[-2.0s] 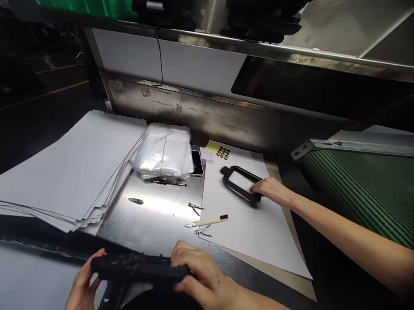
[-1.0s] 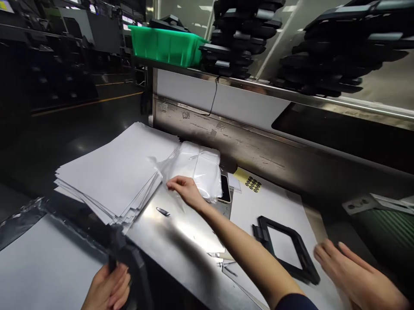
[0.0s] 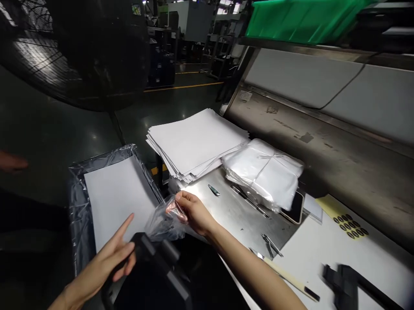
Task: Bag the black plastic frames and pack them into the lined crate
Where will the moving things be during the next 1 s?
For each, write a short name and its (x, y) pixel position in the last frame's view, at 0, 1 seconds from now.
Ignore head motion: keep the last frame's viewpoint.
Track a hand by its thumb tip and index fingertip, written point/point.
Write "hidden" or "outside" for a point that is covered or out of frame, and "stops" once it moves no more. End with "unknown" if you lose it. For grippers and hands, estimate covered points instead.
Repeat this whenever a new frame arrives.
clear plastic bag: (165, 222) (166, 231)
left hand: (132, 234)/(134, 216) (135, 237)/(129, 255)
right hand: (174, 195)/(180, 202) (160, 273)/(161, 275)

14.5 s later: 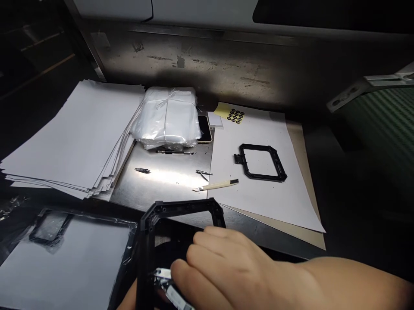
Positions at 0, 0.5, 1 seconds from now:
small metal nippers: (169, 287) (195, 246) (213, 217)

